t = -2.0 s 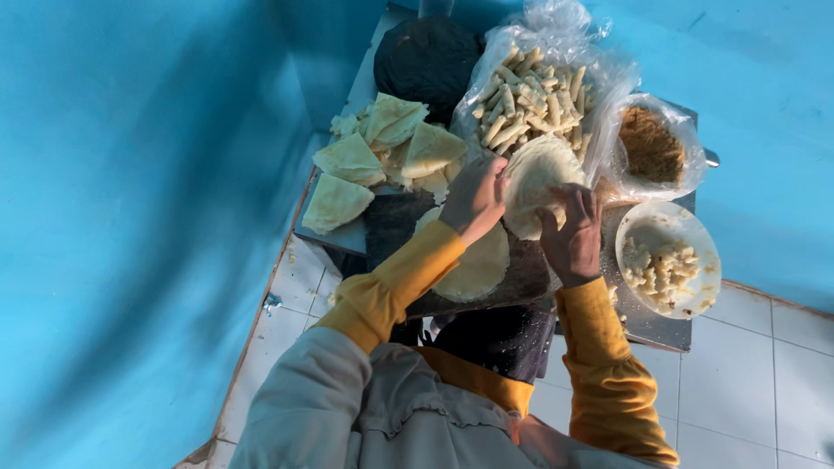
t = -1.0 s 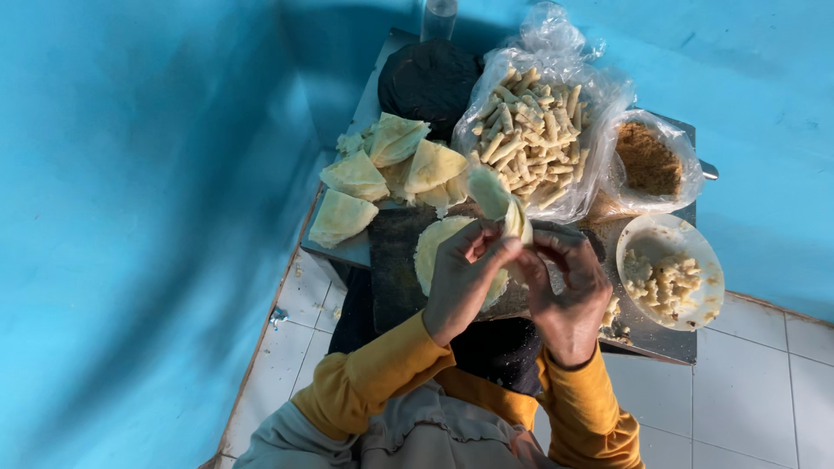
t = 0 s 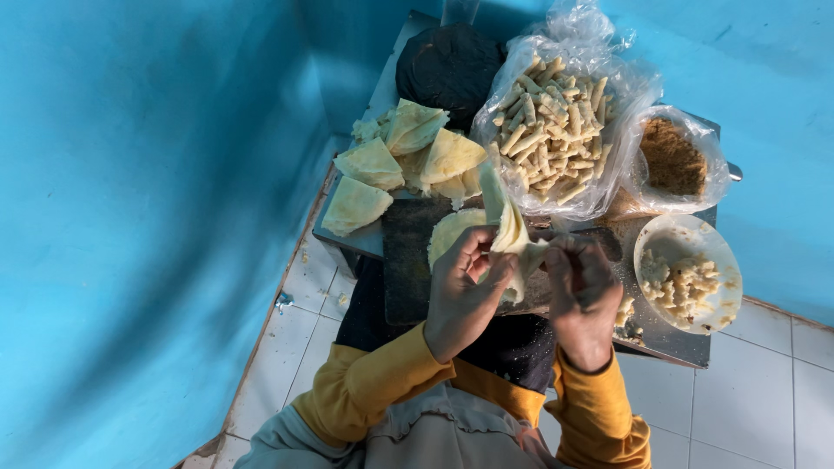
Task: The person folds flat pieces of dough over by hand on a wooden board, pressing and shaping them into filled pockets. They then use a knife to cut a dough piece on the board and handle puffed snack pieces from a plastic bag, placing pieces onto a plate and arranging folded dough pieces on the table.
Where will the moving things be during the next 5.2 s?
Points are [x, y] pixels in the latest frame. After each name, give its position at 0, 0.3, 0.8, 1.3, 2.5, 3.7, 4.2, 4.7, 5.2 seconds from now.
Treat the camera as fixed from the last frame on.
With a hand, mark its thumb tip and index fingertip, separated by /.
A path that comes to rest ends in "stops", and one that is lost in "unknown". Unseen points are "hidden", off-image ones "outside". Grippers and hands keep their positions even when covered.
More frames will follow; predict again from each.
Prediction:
stack of round dough wrappers: [506, 221] [507, 232] [490, 247] [478, 255] [396, 321] [419, 343] [419, 342] [424, 341] [504, 269]
thin round dough wrapper: hidden hidden hidden [539, 255] [499, 260] [461, 235] [461, 237] [462, 240] [478, 228]
left hand: [515, 259]/[512, 235] [515, 269]/[509, 244] [479, 247]/[480, 217] [462, 249]/[467, 230] [386, 286]/[407, 259] [452, 317]/[452, 287] [451, 315]/[452, 287] [453, 313]/[450, 290] [462, 251]/[455, 279]
right hand: [555, 251]/[550, 250] [524, 272]/[532, 249] [539, 248]/[552, 229] [562, 239]/[569, 234] [538, 241]/[528, 234] [498, 297]/[497, 286] [496, 296]/[496, 288] [500, 307]/[495, 292] [553, 251]/[557, 248]

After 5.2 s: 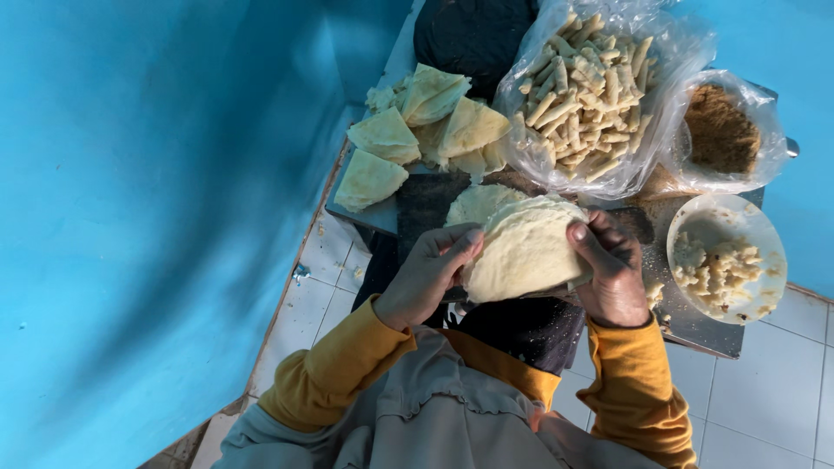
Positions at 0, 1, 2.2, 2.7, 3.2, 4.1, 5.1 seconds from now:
stack of round dough wrappers: [524, 250] [498, 243] [559, 87] stops
thin round dough wrapper: hidden hidden [603, 255] [538, 245] [554, 280] [528, 235] [533, 250]
left hand: [480, 230]/[472, 259] [504, 250]/[500, 225] [581, 213]/[575, 179] [533, 209]/[542, 205] [560, 266]/[560, 232] [562, 259]/[557, 244] [519, 230]/[523, 234]
right hand: [577, 231]/[582, 228] [533, 262]/[531, 248] [642, 241]/[646, 232] [623, 244]/[605, 245] [588, 271]/[581, 266] [581, 263]/[587, 243] [598, 246]/[600, 232]

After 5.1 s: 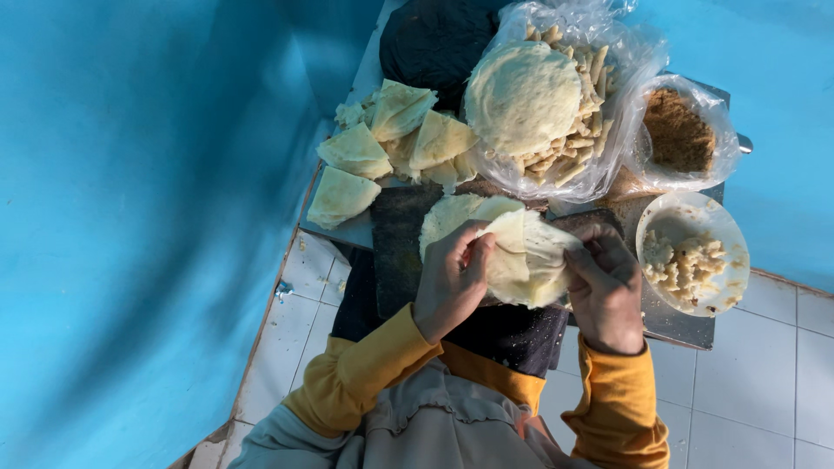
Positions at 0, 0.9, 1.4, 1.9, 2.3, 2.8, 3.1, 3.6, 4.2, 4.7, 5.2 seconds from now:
thin round dough wrapper: [511, 255] [479, 261] [367, 259] [430, 287] [436, 292] [491, 287] [524, 269] [518, 251] [520, 247] [511, 271] [504, 274]
thin round dough wrapper: hidden [570, 264] [573, 262] [466, 243] [471, 243] [455, 227] stops
left hand: [496, 237]/[501, 240] [454, 241]/[459, 235] [366, 239]/[376, 232] [451, 296]/[445, 271] [449, 302]/[442, 283] [483, 256]/[480, 259] [483, 266]/[495, 245] [461, 247]/[498, 236] [506, 261]/[510, 255] [518, 270]/[522, 262] [495, 251]/[496, 246]
right hand: [573, 248]/[574, 234] [602, 242]/[600, 236] [600, 244]/[590, 224] [511, 239]/[509, 216] [509, 244]/[514, 216] [527, 268]/[527, 265] [570, 249]/[572, 240] [563, 229]/[570, 218] [538, 266]/[544, 256] [543, 276]/[544, 262] [539, 268]/[546, 255]

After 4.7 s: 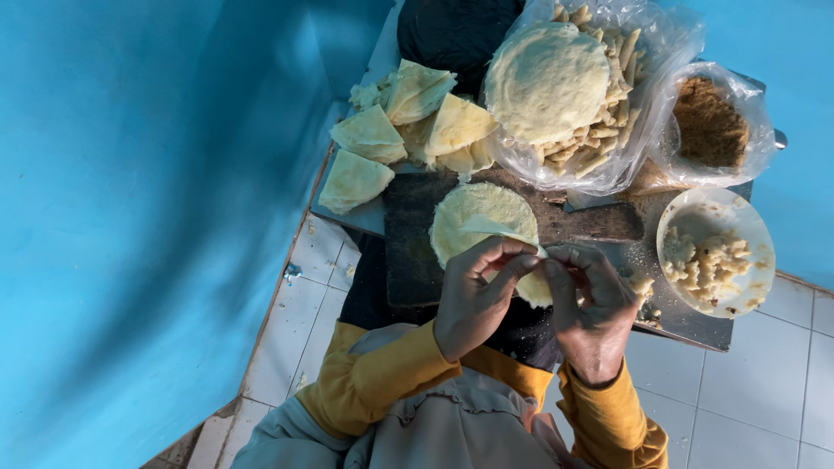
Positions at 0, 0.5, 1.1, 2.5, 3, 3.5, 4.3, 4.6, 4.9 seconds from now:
thin round dough wrapper: [524, 263] [513, 266] [464, 250] [357, 259] [493, 306] [494, 246] [484, 229] [484, 233] [475, 231]
thin round dough wrapper: hidden hidden [572, 254] [487, 236] [486, 228] hidden hidden hidden hidden
left hand: [531, 262]/[535, 254] [509, 242]/[509, 238] [431, 227]/[441, 219] [459, 276]/[453, 264] [474, 292]/[470, 273] [498, 199]/[495, 189] [452, 277]/[460, 266] [470, 290]/[484, 259] [472, 289]/[485, 260]
right hand: [556, 270]/[558, 256] [552, 262]/[560, 248] [587, 253]/[590, 240] [531, 247]/[553, 206] [531, 284]/[524, 275] [554, 213]/[556, 199] [520, 272]/[505, 267] [582, 117]/[614, 85] [569, 88]/[605, 64]

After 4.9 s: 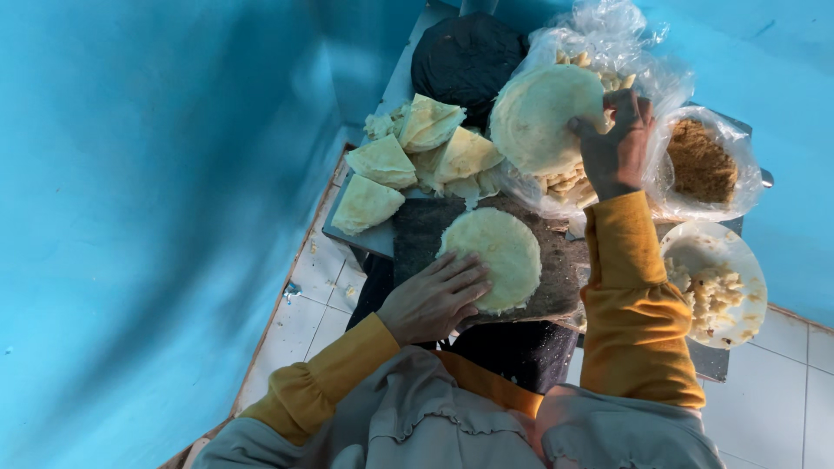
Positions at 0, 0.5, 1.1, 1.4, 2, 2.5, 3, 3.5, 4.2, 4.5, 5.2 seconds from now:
stack of round dough wrappers: [549, 119] [546, 164] [511, 266] [497, 270] [487, 267] [486, 270] [457, 254] [316, 242] [352, 249] [365, 245] [483, 280]
thin round dough wrapper: hidden hidden hidden hidden hidden hidden [573, 273] [503, 255] [495, 259] [493, 250] [485, 240]
left hand: [473, 312]/[486, 283] [460, 219]/[459, 188] [488, 270]/[492, 274] [496, 280]/[501, 269] [485, 272]/[489, 255] [476, 265]/[494, 257] [416, 250]/[433, 243] [283, 254]/[290, 229] [325, 249]/[331, 228] [335, 245]/[340, 224] [448, 265]/[473, 256]
right hand: [568, 123]/[602, 103] [591, 152]/[609, 138] [544, 237]/[556, 213] [531, 285]/[538, 272] [528, 275]/[526, 266] [516, 271]/[519, 250] [602, 279]/[607, 264] [542, 239]/[526, 236] [537, 255]/[556, 238] [450, 273]/[465, 269] [515, 253]/[507, 230]

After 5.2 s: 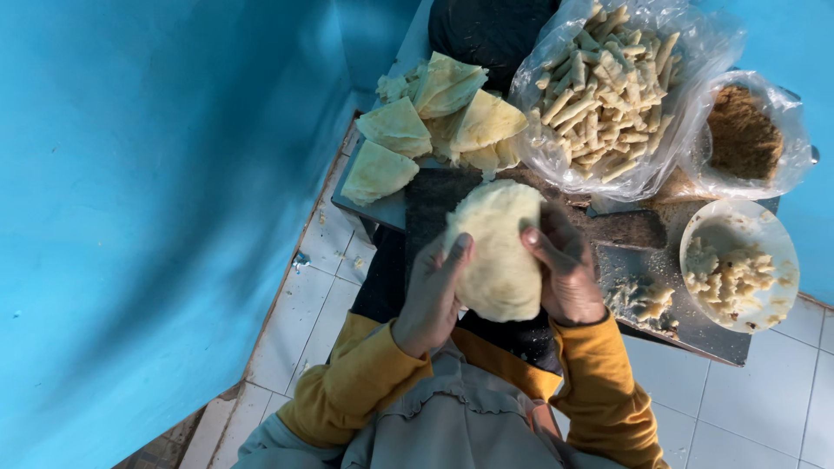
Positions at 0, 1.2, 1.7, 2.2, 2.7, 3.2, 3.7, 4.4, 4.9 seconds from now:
stack of round dough wrappers: [498, 257] [521, 263] [526, 273] [526, 282] [519, 274] [517, 118] [540, 80] stops
thin round dough wrapper: hidden hidden hidden hidden [573, 266] [648, 285] [569, 265] [539, 273] [535, 269]
left hand: [461, 240]/[488, 231] [498, 266]/[502, 265] [514, 278]/[520, 278] [513, 270]/[508, 266] [499, 264]/[502, 251] [487, 99]/[481, 70] [547, 244]/[557, 238] [535, 233]/[541, 214] [527, 252]/[521, 248]
right hand: [532, 229]/[523, 204] [544, 257]/[559, 234] [546, 288]/[544, 278] [568, 262]/[559, 256] [601, 263]/[597, 261] [667, 268]/[664, 260] [610, 248]/[601, 248] [585, 280]/[581, 276] [571, 263]/[562, 260]

